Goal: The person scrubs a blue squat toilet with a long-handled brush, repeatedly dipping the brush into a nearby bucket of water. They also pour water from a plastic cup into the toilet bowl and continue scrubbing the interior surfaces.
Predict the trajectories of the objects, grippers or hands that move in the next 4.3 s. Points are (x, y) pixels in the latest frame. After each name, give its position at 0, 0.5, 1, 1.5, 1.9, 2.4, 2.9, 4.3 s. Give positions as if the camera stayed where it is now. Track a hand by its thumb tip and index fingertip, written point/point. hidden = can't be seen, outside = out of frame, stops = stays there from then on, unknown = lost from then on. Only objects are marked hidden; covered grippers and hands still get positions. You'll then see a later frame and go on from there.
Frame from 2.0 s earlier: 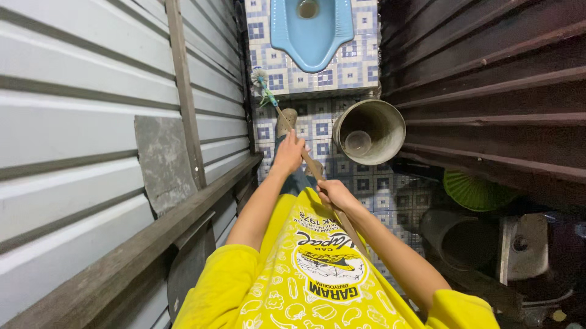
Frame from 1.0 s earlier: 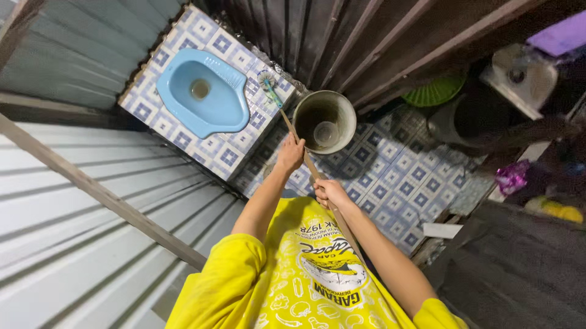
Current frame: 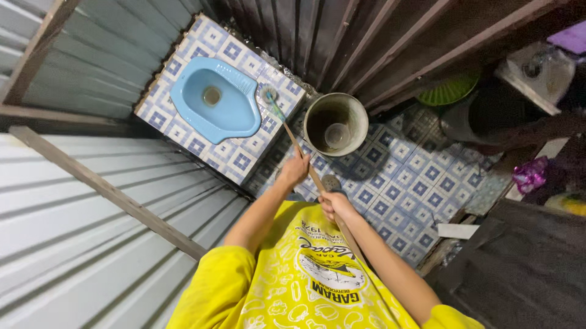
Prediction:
long wooden-handled toilet brush: (313, 174) (328, 203) (293, 222) (292, 214) (265, 214) (236, 181) (217, 170) (305, 185)
left hand: (308, 164)/(309, 155) (319, 189)/(318, 183) (285, 214)/(278, 205) (287, 202)/(280, 194) (261, 200)/(254, 191) (231, 164)/(226, 159) (213, 154)/(208, 149) (301, 170)/(295, 163)
right hand: (323, 192)/(321, 201) (340, 221)/(343, 232) (305, 233)/(311, 241) (303, 227)/(309, 237) (275, 229)/(282, 240) (238, 193)/(242, 202) (220, 180)/(225, 190) (312, 202)/(314, 213)

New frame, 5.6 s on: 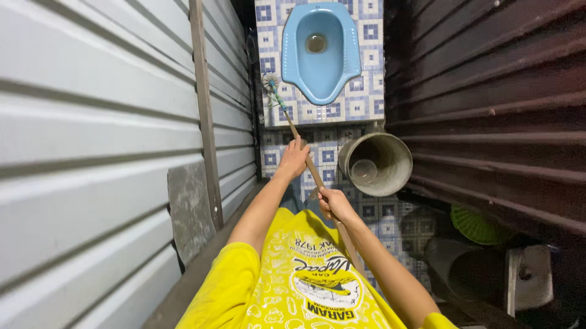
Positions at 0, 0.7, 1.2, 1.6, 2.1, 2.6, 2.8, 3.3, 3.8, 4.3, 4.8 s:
long wooden-handled toilet brush: (312, 170) (322, 88) (371, 70) (327, 74) (307, 120) (328, 190) (345, 216) (376, 218) (372, 202) (367, 209) (369, 194)
left hand: (309, 157)/(307, 150) (320, 76)/(318, 67) (372, 64)/(371, 54) (326, 60)/(322, 53) (306, 108)/(302, 101) (326, 177)/(321, 168) (344, 202)/(340, 192) (376, 204)/(377, 193) (368, 190)/(376, 184) (366, 194)/(373, 188) (370, 179)/(378, 171)
right hand: (322, 187)/(321, 198) (328, 95)/(325, 105) (378, 78)/(372, 87) (332, 79)/(329, 90) (315, 130)/(314, 141) (338, 206)/(336, 217) (353, 233)/(350, 245) (380, 232)/(374, 240) (372, 220)/(364, 226) (369, 226)/(362, 232) (372, 210)/(364, 216)

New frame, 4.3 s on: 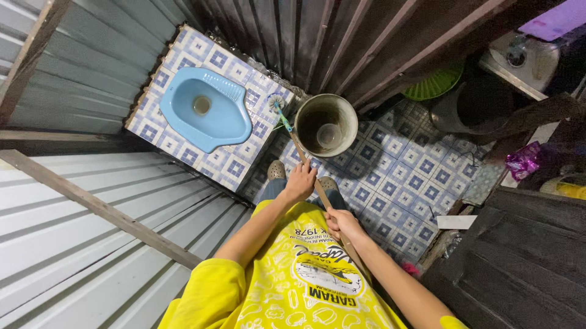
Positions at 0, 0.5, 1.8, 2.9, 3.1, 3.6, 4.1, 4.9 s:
long wooden-handled toilet brush: (320, 192) (312, 178) (285, 213) (335, 205) (339, 208) (361, 211) (421, 193) (395, 237)
left hand: (313, 178)/(313, 168) (306, 163)/(306, 152) (280, 206)/(272, 201) (327, 196)/(327, 185) (331, 197)/(328, 187) (343, 201)/(338, 196) (358, 201)/(359, 195) (338, 239)/(321, 232)
right hand: (329, 206)/(328, 216) (321, 191)/(320, 202) (298, 224)/(304, 234) (345, 223)/(346, 233) (349, 224)/(351, 234) (373, 224)/(380, 233) (428, 232)/(427, 227) (370, 240)/(365, 237)

